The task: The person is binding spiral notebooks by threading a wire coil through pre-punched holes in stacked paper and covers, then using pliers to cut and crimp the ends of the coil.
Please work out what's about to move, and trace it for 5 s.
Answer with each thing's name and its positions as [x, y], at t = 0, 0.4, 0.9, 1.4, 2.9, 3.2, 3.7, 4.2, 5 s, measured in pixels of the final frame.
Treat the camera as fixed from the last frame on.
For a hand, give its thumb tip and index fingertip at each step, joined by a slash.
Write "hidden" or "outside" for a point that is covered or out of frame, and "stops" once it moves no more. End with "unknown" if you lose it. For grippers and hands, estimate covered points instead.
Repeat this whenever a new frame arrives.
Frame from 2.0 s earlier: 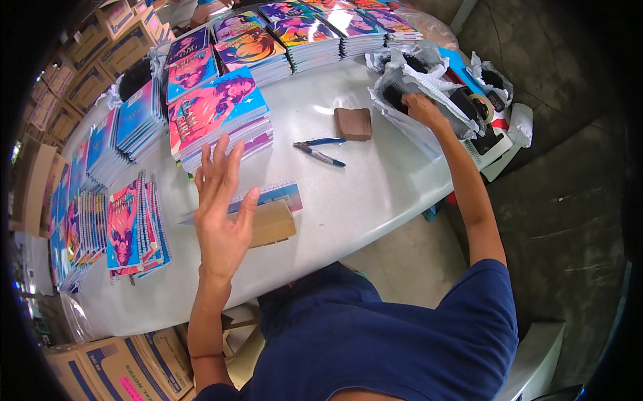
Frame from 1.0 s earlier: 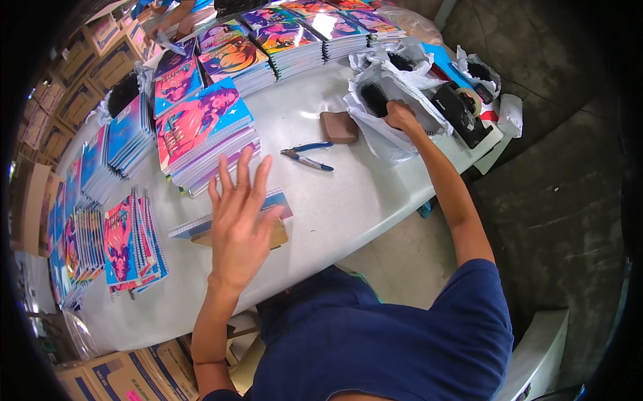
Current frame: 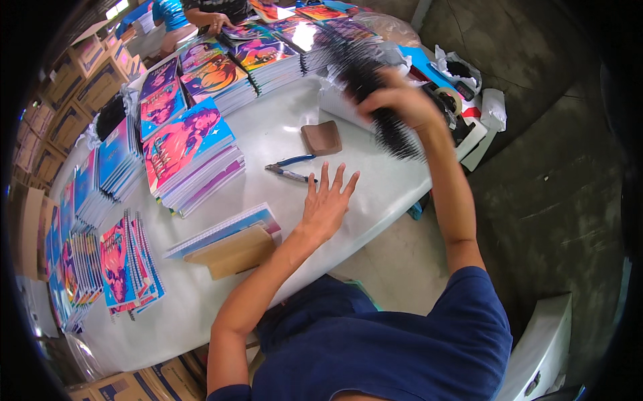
white paper bag of coils: [347, 98] [373, 99] stops
bundle of black wire coils: [378, 100] [359, 139] stops
brown rubber pad: [321, 138] [321, 138] [321, 138] [321, 138] [316, 135] [310, 134] [249, 195] [253, 197] [225, 201]
single black wire coil: hidden hidden [313, 164] [298, 199] [311, 194] [304, 196] [285, 192] [293, 196] [264, 203]
left hand: [342, 209]/[355, 172] [335, 250]/[354, 215] [262, 212]/[245, 174] [264, 212]/[254, 176] [281, 231]/[275, 184] [281, 224]/[274, 179] [263, 221]/[226, 165] [263, 227]/[222, 171] [238, 231]/[197, 181]
right hand: [366, 107]/[348, 84] [350, 136]/[359, 122] [311, 164]/[304, 151] [284, 200]/[279, 196] [336, 152]/[317, 128] [317, 149]/[302, 125] [269, 191]/[257, 191] [267, 202]/[258, 199] [246, 190]/[233, 200]

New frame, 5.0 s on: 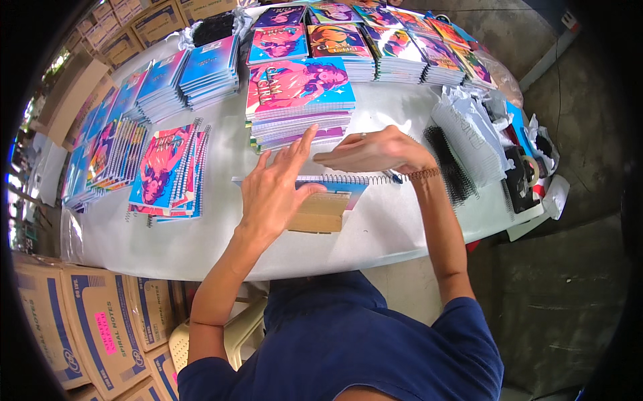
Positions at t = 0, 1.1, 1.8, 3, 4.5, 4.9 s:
brown rubber pad: [352, 159] [310, 155] [290, 150] [405, 128] stops
blue-handled pliers: [394, 177] hidden hidden [382, 163] stops
pink and blue Glam Girl notebook: [305, 187] [306, 183] [306, 182] [282, 179] [178, 134] [164, 167]
single black wire coil: [372, 179] [333, 176] [314, 174] [322, 183] [142, 128] [193, 161]
left hand: [322, 191]/[315, 125] [281, 182]/[235, 126] [268, 178]/[225, 136] [312, 225]/[309, 186] [115, 175]/[124, 132] [141, 169]/[138, 152]
right hand: [365, 160]/[338, 161] [309, 161]/[306, 163] [290, 151]/[281, 153] [381, 182]/[383, 163] [214, 139]/[214, 115] [206, 151]/[188, 138]

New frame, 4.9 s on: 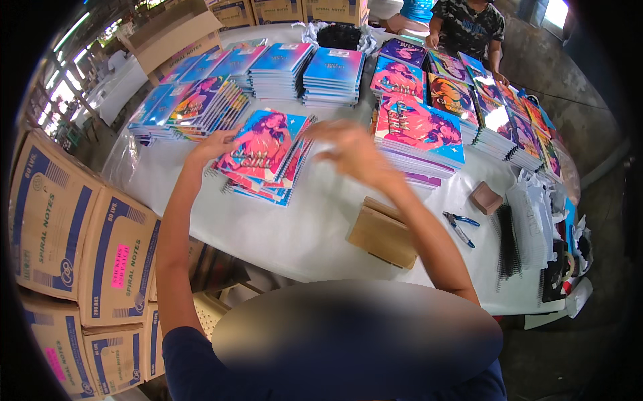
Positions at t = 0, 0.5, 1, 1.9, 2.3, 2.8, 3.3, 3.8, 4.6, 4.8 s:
pink and blue Glam Girl notebook: [420, 128] [435, 128] [432, 213] [413, 222] [413, 222] [398, 218] [402, 218] [429, 231] [409, 217] [408, 219]
single black wire coil: [292, 150] [298, 151] [307, 152] stops
single black wire coil: hidden hidden hidden hidden hidden [484, 254] [482, 243] [505, 247] [505, 247] [495, 242]
left hand: [240, 134]/[241, 117] [324, 123]/[319, 86] [399, 194]/[411, 172] [367, 211]/[348, 150] [428, 235]/[435, 164] [444, 239]/[461, 218] [432, 236]/[450, 214] [469, 221]/[497, 226] [381, 207]/[382, 161] [355, 193]/[353, 150]
right hand: [330, 151]/[319, 132] [464, 140]/[474, 144] [452, 240]/[464, 223] [451, 247]/[462, 223] [498, 224]/[500, 222] [470, 243]/[469, 235] [470, 232]/[468, 226] [452, 209]/[436, 176] [429, 262]/[437, 236] [455, 236]/[451, 223]

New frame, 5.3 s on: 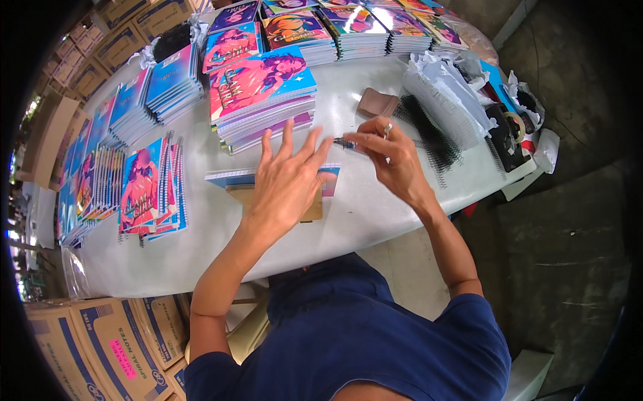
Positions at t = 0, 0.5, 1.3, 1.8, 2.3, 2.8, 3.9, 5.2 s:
brown rubber pad: [377, 103] [377, 103] [377, 103] [377, 103] [376, 106] [355, 158] [324, 160] [289, 142]
pink and blue Glam Girl notebook: [271, 178] [272, 180] [277, 183] [274, 180] [274, 181] [276, 182] [281, 180] [286, 174]
single black wire coil: [387, 148] [381, 165] [448, 177] [410, 174] [376, 183] [343, 175] [339, 181] [270, 179]
left hand: [326, 176]/[327, 134] [330, 176]/[332, 142] [317, 177]/[324, 150] [323, 180]/[329, 148] [344, 200]/[359, 151] [326, 189]/[318, 122] [298, 185]/[285, 120] [254, 173]/[210, 135]
right hand: [358, 148]/[347, 137] [352, 169]/[344, 156] [349, 179]/[340, 165] [347, 178]/[349, 166] [373, 121]/[373, 106] [357, 167]/[333, 156] [336, 158]/[313, 157] [291, 141]/[281, 143]

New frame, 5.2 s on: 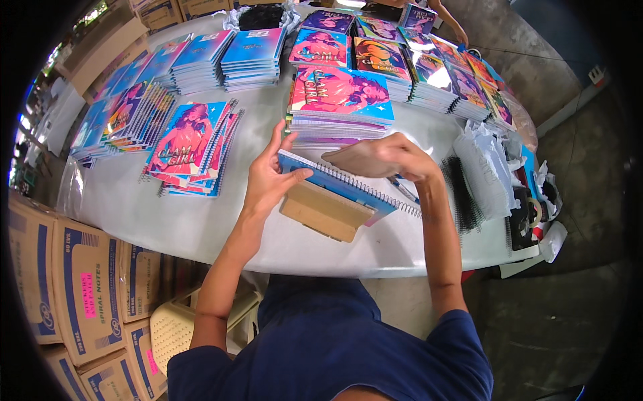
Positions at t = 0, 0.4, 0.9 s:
brown rubber pad: [360, 160] [346, 154] [327, 146]
single black wire coil: [360, 187] [357, 186] [349, 180]
left hand: [314, 174]/[283, 122] [307, 169]/[282, 125] [303, 166]/[277, 126]
right hand: [364, 161]/[348, 158] [342, 161]/[335, 156] [335, 132]/[324, 136]

